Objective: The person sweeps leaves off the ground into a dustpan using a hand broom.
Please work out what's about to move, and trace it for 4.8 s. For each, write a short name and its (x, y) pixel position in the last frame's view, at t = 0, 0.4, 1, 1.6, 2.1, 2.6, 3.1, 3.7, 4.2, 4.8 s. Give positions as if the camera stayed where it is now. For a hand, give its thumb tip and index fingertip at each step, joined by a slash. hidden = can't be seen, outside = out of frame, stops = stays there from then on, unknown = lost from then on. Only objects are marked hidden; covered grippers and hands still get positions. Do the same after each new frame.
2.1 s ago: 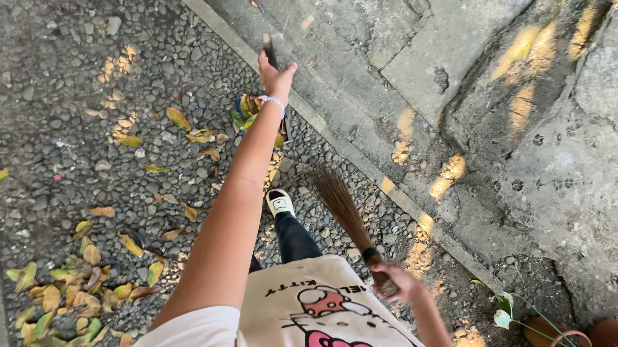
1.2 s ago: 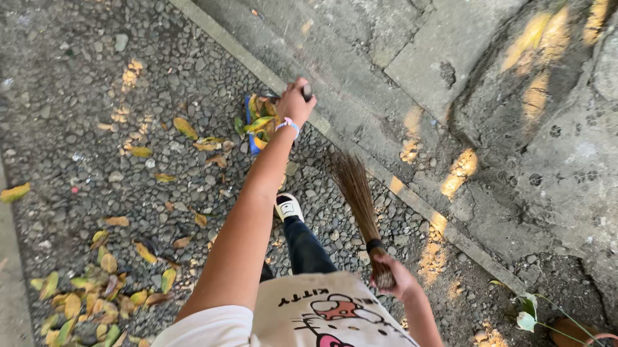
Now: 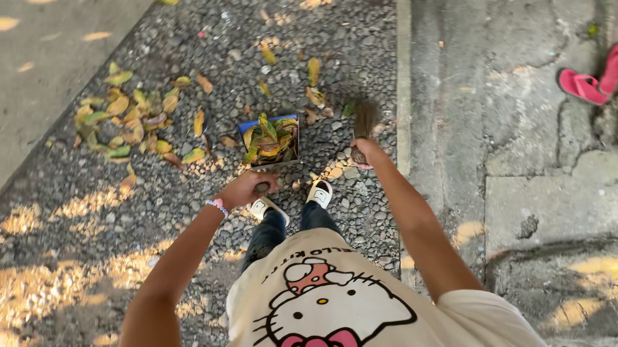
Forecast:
brown stick hand broom: (363, 127) (347, 120) (291, 139) (263, 155) (242, 148) (293, 123) (362, 34) (348, 30) (316, 29) (320, 32)
blue long-handled dustpan: (270, 142) (231, 156) (201, 178) (193, 181) (186, 186) (202, 170) (204, 139) (215, 102) (221, 105) (216, 126)
left hand: (265, 191)/(270, 188) (204, 205)/(208, 200) (174, 224)/(177, 221) (172, 219)/(173, 216) (173, 214)/(168, 201) (155, 198)/(161, 202) (124, 215)/(147, 220) (132, 137)/(146, 140) (151, 158)/(157, 161) (156, 171)/(162, 178)
right hand: (353, 142)/(356, 149) (382, 144)/(380, 148) (328, 165)/(323, 169) (296, 189)/(292, 193) (279, 187)/(278, 189) (325, 164)/(324, 163) (364, 74)/(377, 70) (364, 67)/(376, 61) (346, 61)/(352, 60) (375, 58)/(377, 50)

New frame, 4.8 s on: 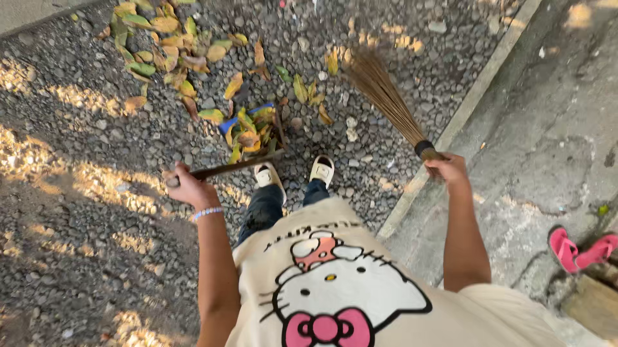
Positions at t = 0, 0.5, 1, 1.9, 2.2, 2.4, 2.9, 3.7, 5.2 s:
brown stick hand broom: (394, 108) (363, 114) (333, 129) (324, 115) (352, 75) (384, 72) (339, 93) (271, 133) (223, 161)
blue long-handled dustpan: (253, 134) (253, 134) (256, 135) (243, 143) (242, 136) (244, 136) (244, 134) (200, 173) (133, 231)
left hand: (178, 164)/(180, 174) (175, 169)/(178, 177) (174, 172)/(177, 180) (170, 175)/(171, 183) (168, 180)/(172, 186) (171, 184)/(174, 190) (178, 172)/(182, 181) (120, 225)/(121, 231) (83, 262)/(89, 266)
right hand: (426, 165)/(432, 156) (385, 161)/(393, 159) (361, 177)/(362, 175) (343, 145)/(348, 141) (392, 113)/(395, 115) (380, 103)/(399, 100) (366, 132)/(366, 134) (302, 144)/(303, 149) (252, 195)/(261, 181)

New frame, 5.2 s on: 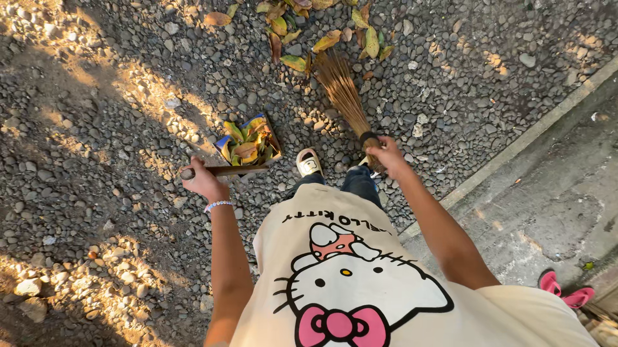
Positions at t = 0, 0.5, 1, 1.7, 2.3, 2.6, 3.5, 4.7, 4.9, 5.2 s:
brown stick hand broom: (348, 106) (327, 95) (267, 111) (263, 161) (248, 100) (258, 149) (305, 128) (364, 29) (373, 44) (356, 62)
blue long-handled dustpan: (249, 144) (249, 140) (246, 147) (241, 148) (236, 151) (235, 149) (266, 111) outside outside (223, 8)
pile of yellow and green leaves: (295, 14) (295, 14) (295, 14) (295, 14) (295, 14) (295, 14) (295, 14) outside outside outside
left hand: (192, 158)/(197, 165) (209, 162)/(209, 174) (190, 147)/(191, 154) (202, 158)/(201, 168) (195, 153)/(197, 163) (191, 147)/(189, 155) (210, 132)/(207, 142) outside outside (68, 36)/(83, 46)
right hand: (368, 149)/(376, 139) (357, 118)/(365, 108) (302, 142)/(307, 121) (308, 191)/(309, 176) (295, 133)/(294, 120) (301, 178)/(298, 164) (362, 168)/(356, 143) (382, 93)/(379, 97) (375, 106)/(374, 103) (362, 90)/(359, 96)

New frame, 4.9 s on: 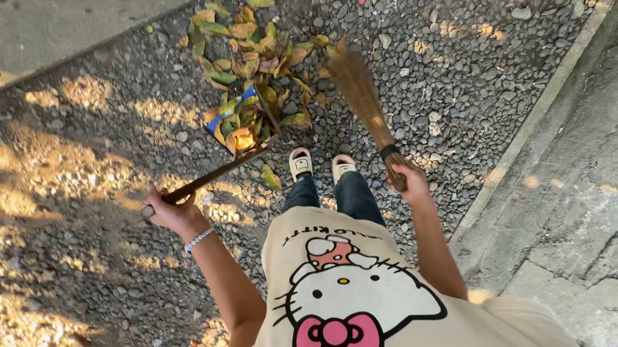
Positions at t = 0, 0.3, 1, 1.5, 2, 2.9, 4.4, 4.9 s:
brown stick hand broom: (368, 111) (356, 122) (361, 142) (303, 219) (296, 201) (364, 139) (456, 40) outside
blue long-handled dustpan: (243, 122) (235, 160) (253, 242) (240, 276) (224, 291) (262, 213) (344, 61) (358, 14)
pile of yellow and green leaves: (253, 53) (253, 53) (253, 53) (253, 53) (258, 132) (243, 49) stops
left hand: (148, 190)/(159, 197) (143, 255)/(153, 253) (184, 339)/(182, 344) outside outside (183, 279)/(173, 295) (259, 83)/(253, 97) (263, 67)/(263, 72)
right hand: (392, 168)/(389, 161) (372, 146)/(370, 148) (385, 175)/(381, 172) (345, 240)/(344, 240) (323, 245)/(324, 239) (387, 173)/(386, 175) (516, 72)/(503, 80) outside

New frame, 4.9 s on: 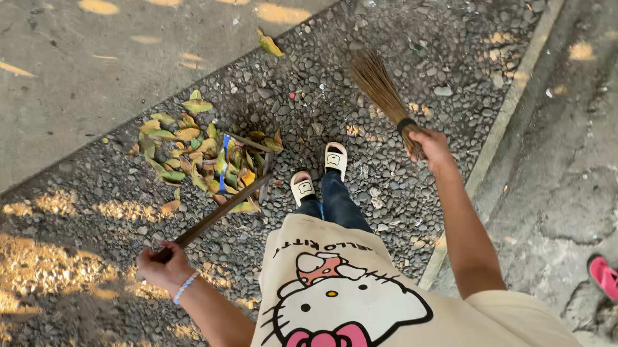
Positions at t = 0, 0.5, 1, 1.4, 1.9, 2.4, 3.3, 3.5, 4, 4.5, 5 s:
brown stick hand broom: (386, 100) (330, 43) (279, 10) (231, 33) (263, 69) (321, 123) (264, 202) (283, 207) (260, 252) (299, 253) (205, 264)
blue long-handled dustpan: (243, 168) (242, 169) (210, 161) (167, 126) (160, 121) (182, 165) (151, 279) (152, 292) (175, 301) (178, 308) (120, 320)
pile of yellow and green leaves: (188, 145) (188, 145) (188, 145) (188, 145) (188, 145) (188, 145) (188, 145) (188, 145) (188, 145) (188, 145) (171, 196)
yellow-green leaf: (270, 44) (270, 44) (270, 44) (210, 99) hidden hidden hidden hidden hidden hidden hidden
left hand: (143, 252)/(146, 253) (145, 268)/(150, 271) (115, 250)/(118, 252) (95, 211)/(94, 220) (64, 212)/(63, 222) (59, 271)/(61, 277) (92, 328)/(82, 338) (95, 333)/(81, 346) outside outside outside
right hand: (411, 133)/(410, 133) (366, 59)/(364, 65) (288, 35)/(297, 37) (272, 19)/(272, 21) (292, 77)/(295, 80) (338, 134)/(342, 136) (310, 227)/(304, 225) (318, 234)/(314, 232) (282, 274)/(284, 272) (307, 275)/(308, 274) (234, 285)/(234, 284)

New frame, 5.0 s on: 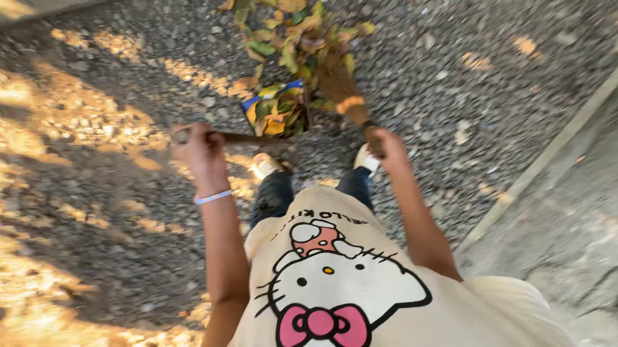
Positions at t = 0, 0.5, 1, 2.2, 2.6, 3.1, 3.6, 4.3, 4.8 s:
brown stick hand broom: (348, 101) (337, 135) (359, 127) (310, 103) (352, 82) (339, 81) (252, 73) (240, 103) (242, 95)
blue long-handled dustpan: (276, 111) (211, 101) (246, 102) (217, 42) (229, 52) (219, 70) (97, 85) (66, 91) (126, 71)
pile of yellow and green leaves: (295, 39) (295, 51) (295, 51) (296, 21) (300, 26) (286, 30) stops
left hand: (201, 126)/(198, 131) (155, 110)/(136, 113) (135, 113)/(122, 122) (128, 55)/(110, 57) (111, 85)/(88, 89) (108, 120)/(97, 124) (8, 174)/outside outside outside
right hand: (377, 131)/(372, 132) (351, 154)/(349, 156) (374, 156)/(373, 157) (333, 136)/(326, 141) (394, 129)/(388, 128) (374, 122)/(363, 119) (267, 98)/(263, 113) (255, 140)/(257, 144) (262, 137)/(266, 142)

